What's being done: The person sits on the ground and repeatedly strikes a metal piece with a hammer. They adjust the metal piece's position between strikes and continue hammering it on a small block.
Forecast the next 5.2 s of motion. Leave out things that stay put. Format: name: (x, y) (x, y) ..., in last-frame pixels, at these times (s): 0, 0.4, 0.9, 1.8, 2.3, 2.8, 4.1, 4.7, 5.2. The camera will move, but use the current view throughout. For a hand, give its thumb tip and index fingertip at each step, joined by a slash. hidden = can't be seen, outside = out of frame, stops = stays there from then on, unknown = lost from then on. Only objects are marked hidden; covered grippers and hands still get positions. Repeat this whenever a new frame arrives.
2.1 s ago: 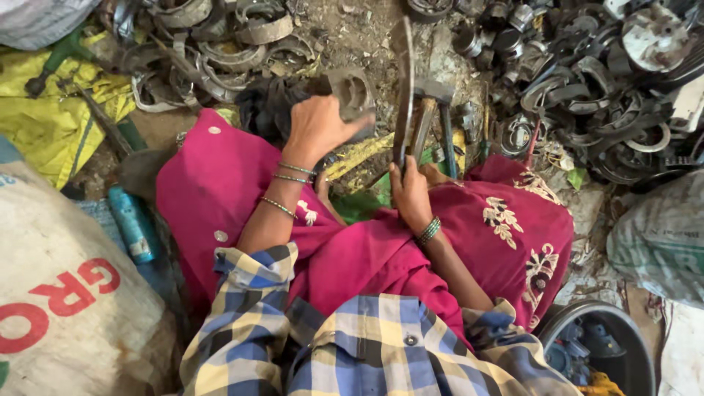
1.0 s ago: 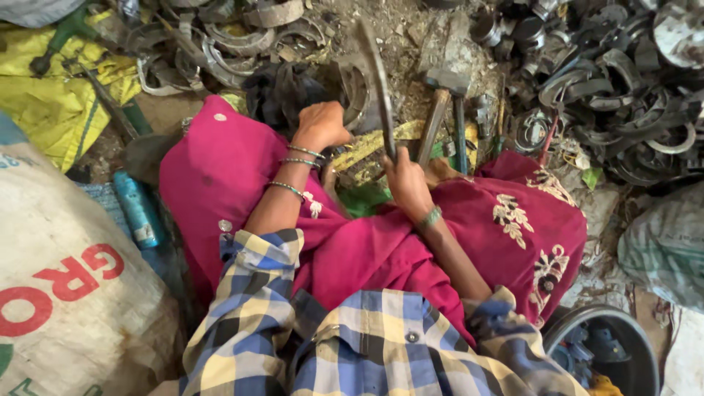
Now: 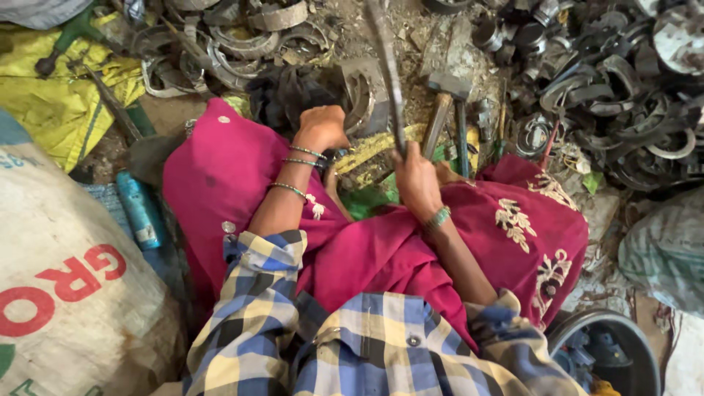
long curved iron blade: (392, 77) (380, 87) (385, 88) (378, 91) (377, 95) (388, 95) (497, 143) (388, 95) (383, 96)
left hand: (343, 145)/(334, 129) (338, 140)/(333, 127) (337, 141)/(331, 127) (334, 143)/(329, 126) (335, 145)/(329, 125) (357, 128)/(348, 91) (339, 65)/(324, 96) (348, 64)/(335, 96) (357, 70)/(336, 100)
right hand: (394, 150)/(406, 148) (388, 150)/(402, 147) (391, 150)/(404, 142) (387, 152)/(400, 150) (379, 157)/(392, 155) (383, 162)/(392, 161) (420, 166)/(424, 160) (399, 157)/(408, 156) (404, 159)/(411, 151)

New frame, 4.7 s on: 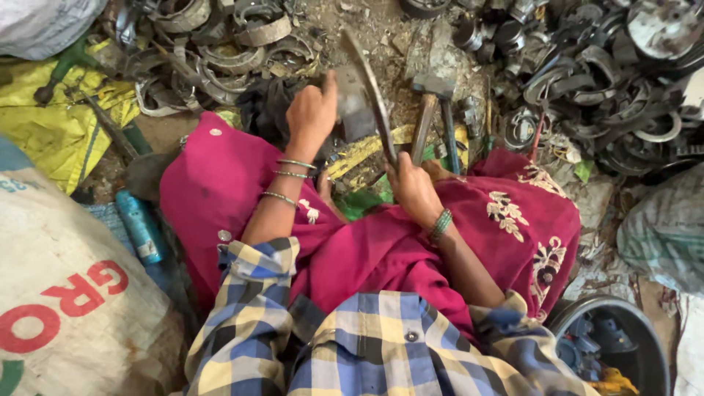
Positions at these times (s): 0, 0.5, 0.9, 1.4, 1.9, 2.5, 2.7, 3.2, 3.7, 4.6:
long curved iron blade: (375, 99) (371, 101) (593, 92) (579, 120) (504, 76) (595, 109) (372, 104) (392, 122) (460, 123) (589, 110)
left hand: (334, 73)/(324, 105) (342, 77)/(325, 108) (327, 67)/(318, 103) (326, 57)/(314, 88) (326, 58)/(315, 87) (325, 59)/(316, 85) (325, 58)/(316, 90) stops
right hand: (390, 159)/(399, 157) (396, 160)/(402, 152) (457, 150)/(457, 142) (455, 158)/(455, 152) (442, 161)/(446, 154) (446, 161)/(451, 156) (394, 169)/(402, 163) (399, 163)/(406, 160) (418, 170)/(425, 153) (444, 155)/(448, 148)

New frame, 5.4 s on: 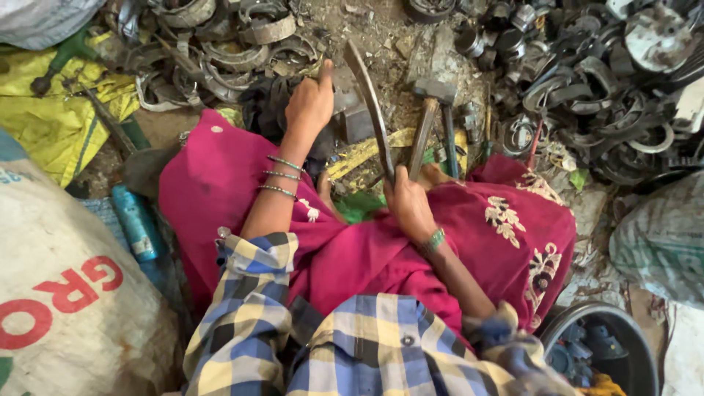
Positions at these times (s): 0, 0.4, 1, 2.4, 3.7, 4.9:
long curved iron blade: (374, 110) (514, 130) (381, 118) (606, 121) (376, 108) (378, 98)
right hand: (390, 173)/(399, 169) (416, 159)/(424, 154) (404, 169)/(411, 160) (469, 155)/(474, 146) (395, 167)/(402, 164) (386, 172)/(396, 167)

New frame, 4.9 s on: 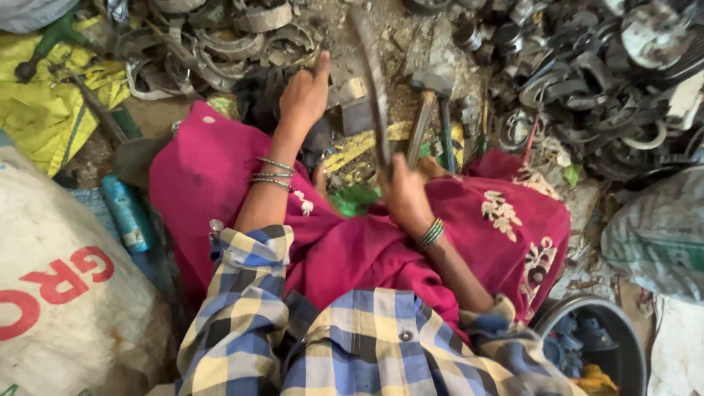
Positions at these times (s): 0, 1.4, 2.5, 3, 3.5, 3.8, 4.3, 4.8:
long curved iron blade: (376, 90) (601, 126) (609, 119) (602, 104) (521, 71) (376, 105) (365, 97) (434, 81)
right hand: (383, 166)/(393, 160) (463, 143)/(465, 137) (466, 138)/(467, 130) (461, 143)/(464, 136) (441, 146)/(445, 144) (383, 166)/(394, 157) (386, 160)/(396, 155) (400, 152)/(410, 148)

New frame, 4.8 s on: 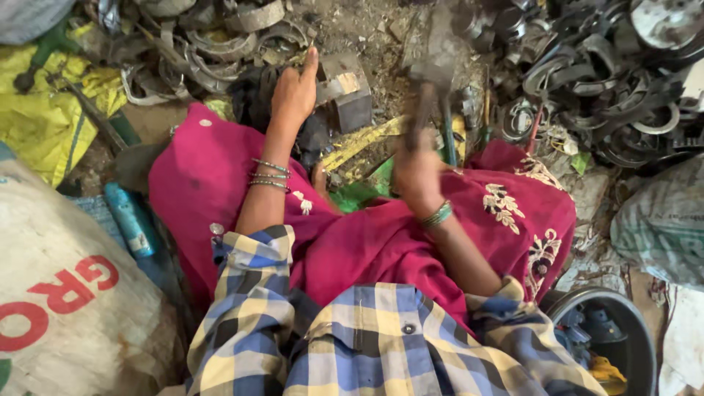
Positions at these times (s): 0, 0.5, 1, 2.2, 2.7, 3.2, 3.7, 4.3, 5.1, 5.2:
long curved iron blade: (432, 72) (539, 67) (588, 72) (488, 64) (589, 83) (600, 69) (509, 30) (588, 32) (359, 41) (403, 33)
right hand: (399, 146)/(410, 141) (419, 128)/(431, 120) (439, 129)/(447, 122) (413, 128)/(425, 126) (438, 118)/(443, 112) (460, 116)/(462, 109) (436, 106)/(446, 101) (447, 97)/(457, 91) (378, 117)/(393, 113) (397, 104)/(413, 100)

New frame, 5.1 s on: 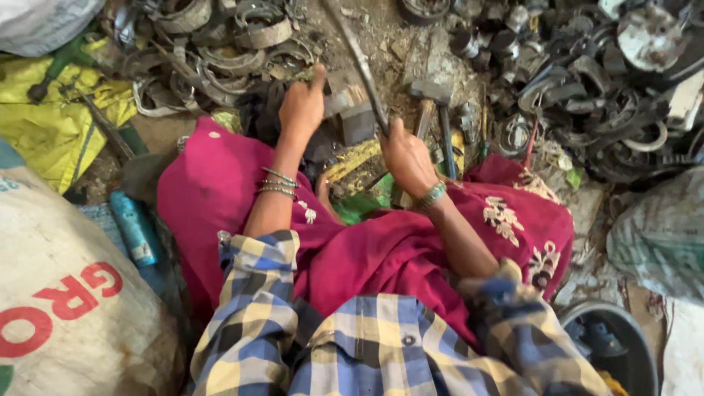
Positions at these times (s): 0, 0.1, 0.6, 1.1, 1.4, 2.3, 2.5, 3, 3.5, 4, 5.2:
long curved iron blade: (361, 61) (402, 54) (391, 53) (381, 59) (529, 44) (406, 77) (575, 90) (580, 90) (497, 72) (404, 95) (357, 141)
curved metal brake shoe: (340, 101) (342, 102) (342, 101) (337, 99) (338, 99) (337, 99) (337, 99) (336, 98) (336, 100) (331, 99) (306, 92)
left hand: (322, 67)/(311, 98) (322, 68)/(313, 100) (322, 68)/(314, 99) (318, 66)/(310, 97) (320, 67)/(310, 100) (319, 67)/(311, 99) (317, 67)/(310, 99) (318, 65)/(313, 99) (318, 67)/(312, 100) (313, 66)/(305, 105) (296, 99)/(291, 83)
right hand: (378, 132)/(393, 129) (397, 119)/(413, 116) (394, 125)/(408, 121) (393, 128)/(403, 123) (437, 92)/(435, 98) (403, 149)/(416, 139) (428, 137)/(439, 127) (437, 138)/(449, 132) (430, 143)/(441, 135) (396, 170)/(407, 165) (359, 194)/(370, 195)

